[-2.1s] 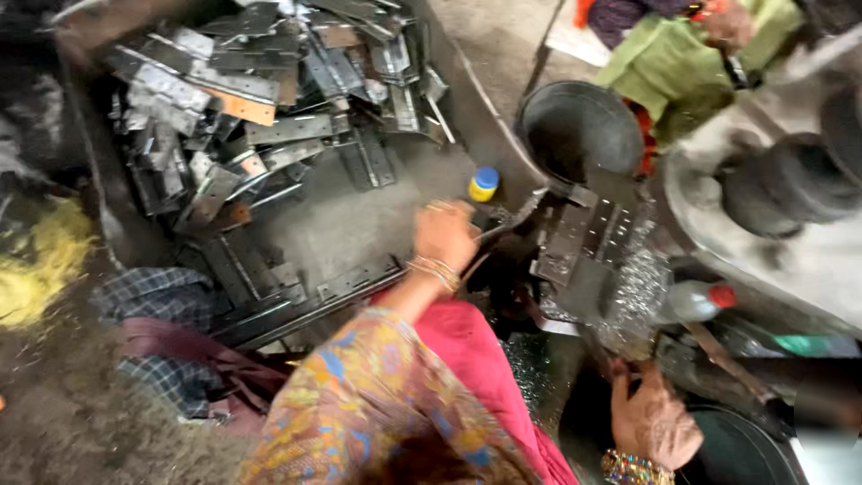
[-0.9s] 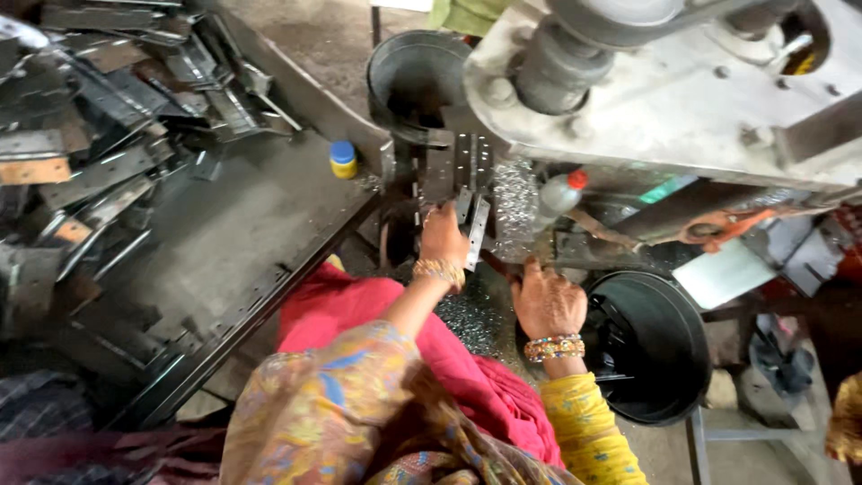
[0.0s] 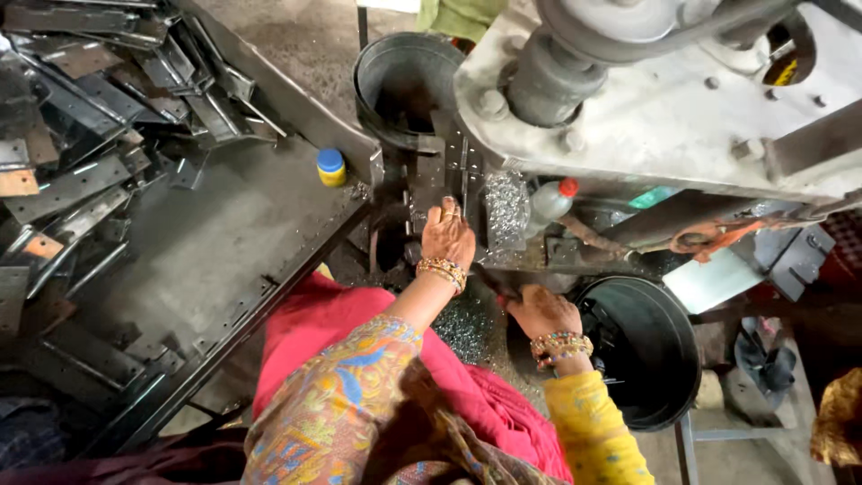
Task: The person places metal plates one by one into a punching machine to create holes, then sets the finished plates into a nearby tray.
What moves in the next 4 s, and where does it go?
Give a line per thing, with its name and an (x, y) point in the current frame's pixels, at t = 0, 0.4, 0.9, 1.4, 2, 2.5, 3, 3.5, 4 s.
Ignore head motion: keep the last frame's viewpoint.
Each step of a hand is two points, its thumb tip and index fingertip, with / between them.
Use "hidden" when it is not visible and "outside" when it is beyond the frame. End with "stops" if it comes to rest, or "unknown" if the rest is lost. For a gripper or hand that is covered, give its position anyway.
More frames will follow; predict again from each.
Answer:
steel hinge plate: (458, 202) (453, 199) (455, 193) (454, 181) (472, 250) (465, 219) (457, 216) (457, 206) (450, 194)
machine lever with red grip: (512, 299) (509, 328) (507, 315) (509, 328) (500, 304) (507, 301) (509, 335) (511, 324) (504, 329)
left hand: (463, 231)/(456, 222) (459, 238)/(454, 227) (458, 221)/(457, 211) (454, 204)/(450, 193) (443, 278)/(453, 259) (456, 249)/(453, 244) (460, 248)/(456, 243) (458, 239)/(455, 236) (456, 237)/(449, 233)
right hand: (507, 305)/(528, 308) (503, 330)/(521, 335) (505, 321)/(520, 317) (503, 325)/(515, 331) (493, 305)/(514, 306) (498, 307)/(517, 306) (498, 335)/(514, 335) (500, 319)/(519, 321) (490, 332)/(507, 332)

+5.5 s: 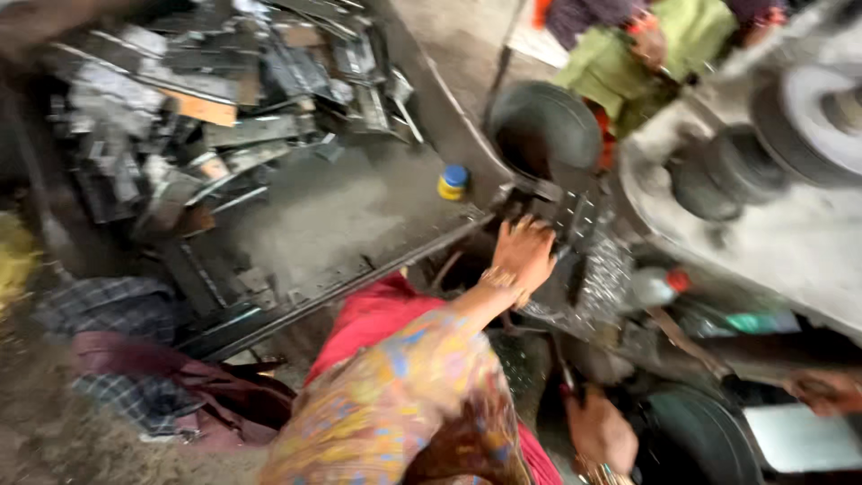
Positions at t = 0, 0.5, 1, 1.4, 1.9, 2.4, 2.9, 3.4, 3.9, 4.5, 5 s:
steel hinge plate: (571, 224) (596, 213) (596, 213) (596, 213) (596, 213) (596, 213) hidden hidden hidden hidden hidden
steel hinge plate: (372, 108) (355, 122) (444, 192) (559, 271) (563, 255) (569, 243) (563, 245) (564, 231) (565, 228) (568, 255) (574, 261)
machine lever with red grip: (572, 393) (597, 385) (604, 362) (584, 346) (576, 384) (570, 381) (566, 393) (558, 388) (558, 395) (566, 354) (577, 353)
left hand: (551, 258)/(547, 236) (387, 155)/(378, 140) (436, 207)/(438, 195) (549, 314)/(553, 289) (548, 284)/(548, 265) (544, 286)/(544, 268) (541, 279)/(538, 263) (549, 268)/(552, 247) (547, 257)/(552, 235) (540, 287)/(535, 257) (575, 283)/(565, 278)
right hand: (567, 393)/(590, 388) (594, 352)/(608, 346) (603, 359)/(623, 375) (579, 349)/(600, 348) (560, 383)/(578, 395) (554, 384)/(568, 393) (547, 399)/(562, 406) (549, 390)/(565, 401) (554, 390)/(569, 397) (564, 353)/(582, 365) (564, 351)/(587, 365)

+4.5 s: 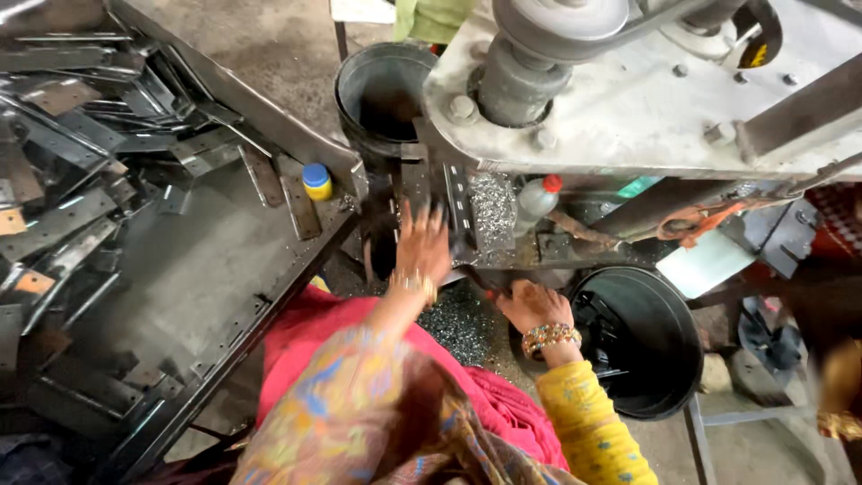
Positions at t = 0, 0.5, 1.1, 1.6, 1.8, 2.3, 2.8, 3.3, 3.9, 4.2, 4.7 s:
steel hinge plate: (457, 209) (461, 214) (448, 204) (445, 210) (444, 209) (445, 221) (451, 204) (448, 206) (447, 190) (443, 182) (456, 181)
machine lever with red grip: (500, 296) (508, 292) (513, 332) (501, 290) (500, 288) (499, 281) (502, 284) (504, 312) (510, 330) (500, 309) (514, 315)
left hand: (455, 245)/(442, 219) (484, 229)/(475, 228) (462, 240)/(457, 235) (451, 247)/(446, 249) (449, 247)/(447, 246) (443, 251)/(446, 240) (464, 234)/(452, 230) (457, 238)/(452, 227) (459, 226)/(455, 210) (449, 213)/(445, 202) (434, 220)/(430, 196)
right hand: (496, 297)/(518, 301) (495, 295)/(521, 299) (502, 334)/(512, 341) (499, 293)/(524, 294) (498, 294)/(520, 292) (495, 288)/(520, 287) (497, 288)/(522, 289) (509, 314)/(525, 316) (498, 327)/(519, 336) (505, 314)/(522, 315) (514, 318)/(533, 310)

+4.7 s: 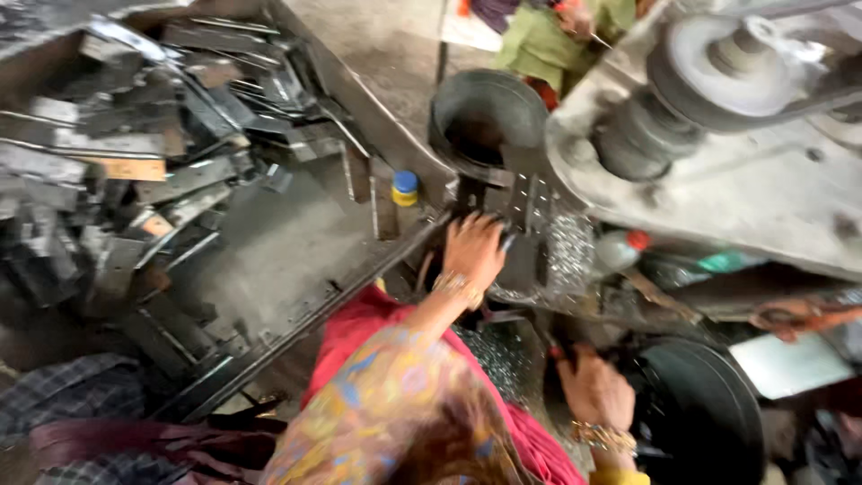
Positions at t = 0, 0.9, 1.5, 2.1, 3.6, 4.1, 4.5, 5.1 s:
steel hinge plate: (356, 172) (323, 231) (490, 324) (519, 262) (513, 231) (515, 215) (515, 205) (516, 205)
machine lever with red grip: (559, 357) (564, 317) (586, 351) (558, 314) (553, 354) (547, 363) (540, 343) (544, 369)
left hand: (496, 248)/(494, 224) (323, 239)/(315, 232) (479, 307)/(480, 300) (496, 253)/(497, 235) (509, 265)/(507, 243) (509, 250)/(508, 229) (504, 231)/(503, 209) (497, 233)/(497, 215)
right hand: (561, 360)/(581, 355) (555, 315)/(572, 308) (492, 333)/(486, 314) (555, 313)/(567, 296) (546, 357)/(566, 363) (541, 354)/(556, 363) (546, 347)/(560, 349) (537, 364)/(552, 374)

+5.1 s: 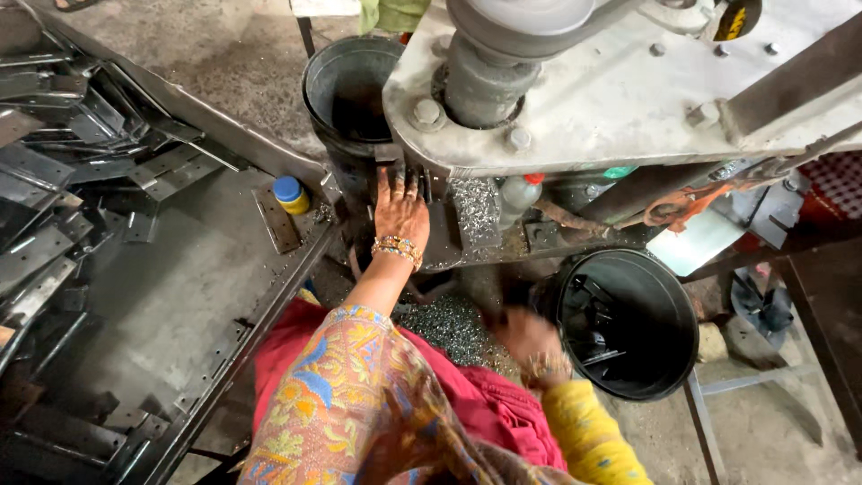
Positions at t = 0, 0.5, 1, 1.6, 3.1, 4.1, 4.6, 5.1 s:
steel hinge plate: (419, 175) (437, 215) (435, 207) (424, 207) (423, 203) (419, 206) (416, 190) (416, 184)
machine lever with red grip: (498, 323) (483, 280) (488, 276) (498, 305) (474, 287) (493, 324) stops
left hand: (418, 204)/(415, 185) (428, 263)/(427, 239) (457, 211)/(453, 204) (426, 226)/(424, 225) (429, 237)/(420, 236) (427, 240)/(421, 235) (430, 237)/(422, 227) (423, 223)/(419, 218)
right hand: (489, 321)/(507, 325) (484, 281)/(503, 282) (488, 277)/(500, 276) (489, 311)/(506, 307) (472, 287)/(495, 289) (484, 332)/(500, 334) (481, 319)/(495, 319) (482, 322)/(495, 322)

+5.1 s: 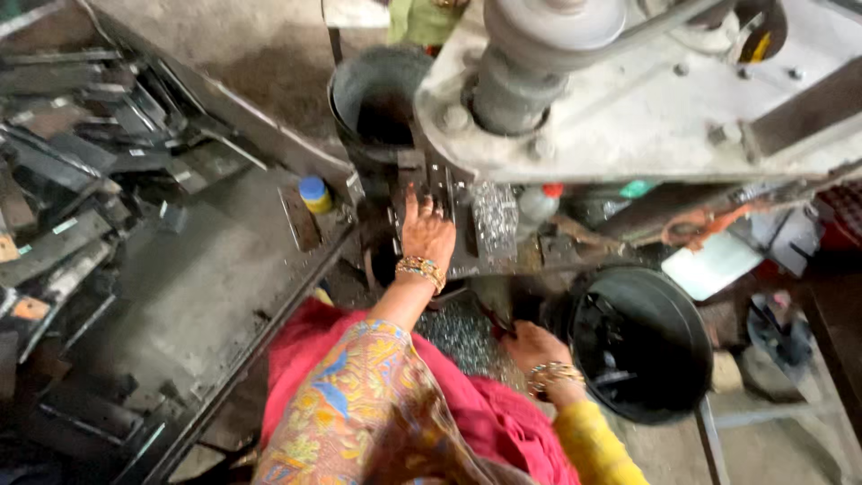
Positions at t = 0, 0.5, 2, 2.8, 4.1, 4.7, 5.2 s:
steel hinge plate: (299, 218) (299, 218) (296, 230) (422, 280) (445, 288) (459, 245) (449, 224)
machine lever with red grip: (509, 330) (504, 342) (525, 306) (558, 345) (558, 345) (535, 307) (514, 338)
left hand: (448, 231)/(444, 226) (444, 230)/(438, 224) (289, 244)/(288, 239) (422, 292)/(418, 268) (447, 278)/(439, 274) (451, 247)/(440, 234) (455, 247)/(452, 230)
right hand: (500, 334)/(514, 335) (493, 335)/(509, 340) (522, 293)/(542, 280) (442, 327)/(454, 277) (460, 297)/(457, 274) (512, 300)/(524, 293) (513, 339)/(527, 349)

